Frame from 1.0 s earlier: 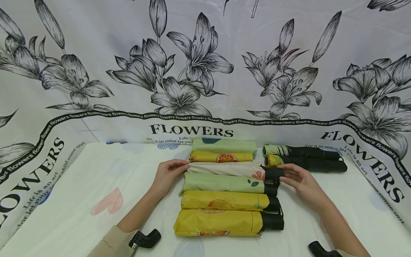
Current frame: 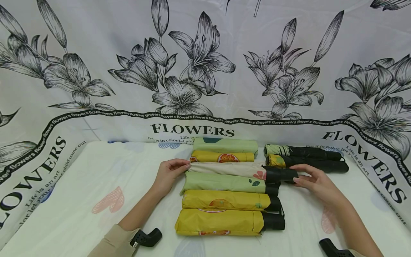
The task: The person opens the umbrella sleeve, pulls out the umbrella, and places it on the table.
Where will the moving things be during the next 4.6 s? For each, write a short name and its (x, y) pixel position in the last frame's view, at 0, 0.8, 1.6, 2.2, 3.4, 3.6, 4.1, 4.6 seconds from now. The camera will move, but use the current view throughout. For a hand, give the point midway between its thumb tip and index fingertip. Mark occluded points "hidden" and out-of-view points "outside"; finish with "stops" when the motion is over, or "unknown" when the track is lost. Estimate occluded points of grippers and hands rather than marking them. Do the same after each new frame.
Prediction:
black and pale green folded umbrella: (281, 175) (285, 176) (288, 176) (290, 177) (296, 179) stops
right hand: (289, 175) (296, 176) (304, 178) (310, 178) (320, 179) (320, 179) (312, 168) (283, 172)

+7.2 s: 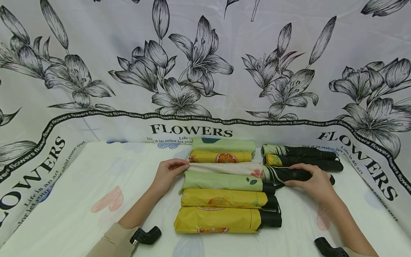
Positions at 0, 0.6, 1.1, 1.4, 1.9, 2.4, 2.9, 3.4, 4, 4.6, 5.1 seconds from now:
black and pale green folded umbrella: (297, 175) (302, 175) (307, 175) stops
left hand: (184, 166) (184, 166) (184, 166) (184, 166) (184, 166) (184, 166) (184, 165) (183, 164) (175, 171) (183, 177) (183, 179)
right hand: (284, 176) (293, 174) (302, 175) (304, 176) (304, 176) (304, 176) (305, 176) (310, 171) (298, 166) (273, 178) (267, 185)

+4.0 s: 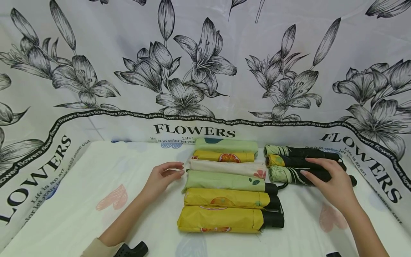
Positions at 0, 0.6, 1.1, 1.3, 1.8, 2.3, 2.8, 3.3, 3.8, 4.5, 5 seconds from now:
black folded umbrella with green stripes: (272, 188) (272, 188) (271, 188) (271, 188) (272, 188) (273, 186) (276, 185) (280, 185) (282, 185) (286, 185) (287, 185)
left hand: (178, 170) (186, 177) stops
right hand: (301, 167) (275, 178) (269, 185) (267, 186) (267, 186) (270, 184) (278, 183) (285, 183) (292, 184) (300, 184) (302, 185)

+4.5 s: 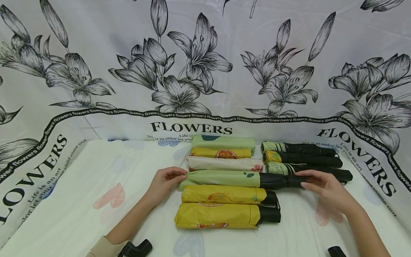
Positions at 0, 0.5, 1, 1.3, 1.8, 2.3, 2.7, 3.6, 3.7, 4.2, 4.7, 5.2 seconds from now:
black folded umbrella with green stripes: (283, 181) (284, 182) (285, 181) (289, 181) (293, 183) stops
right hand: (296, 180) (298, 181) (301, 180) (308, 181) (316, 182) (318, 183) (320, 187) (291, 175) (287, 176) (270, 182) (269, 182) (273, 183)

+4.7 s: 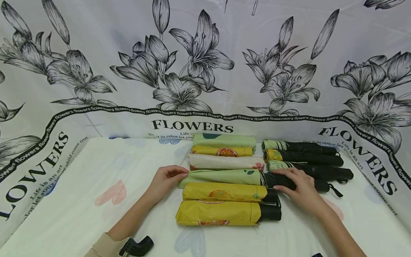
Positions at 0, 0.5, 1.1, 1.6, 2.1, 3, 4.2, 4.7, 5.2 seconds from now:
black folded umbrella with green stripes: (294, 182) (296, 183) (302, 184) (303, 185) (307, 185) (315, 185) stops
left hand: (183, 175) (183, 175) (183, 175) (183, 175) (183, 175) (183, 175) (183, 174) (178, 173) (183, 187)
right hand: (270, 180) (274, 182) (283, 184) (283, 185) (287, 184) (305, 186) (306, 184) (307, 177) (287, 179)

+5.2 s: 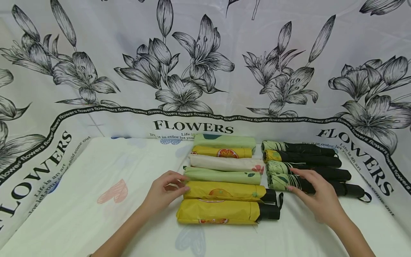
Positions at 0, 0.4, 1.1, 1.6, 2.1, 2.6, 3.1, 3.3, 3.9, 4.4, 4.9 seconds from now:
black folded umbrella: (270, 196) (270, 196) (270, 195) (269, 195) (270, 195) (272, 195) (275, 196) (276, 196) (279, 196) (283, 197) (284, 197)
right hand: (286, 179) (270, 186) (265, 193) (265, 195) (266, 196) (270, 196) (276, 196) (277, 196) (285, 197) (291, 198) (294, 199)

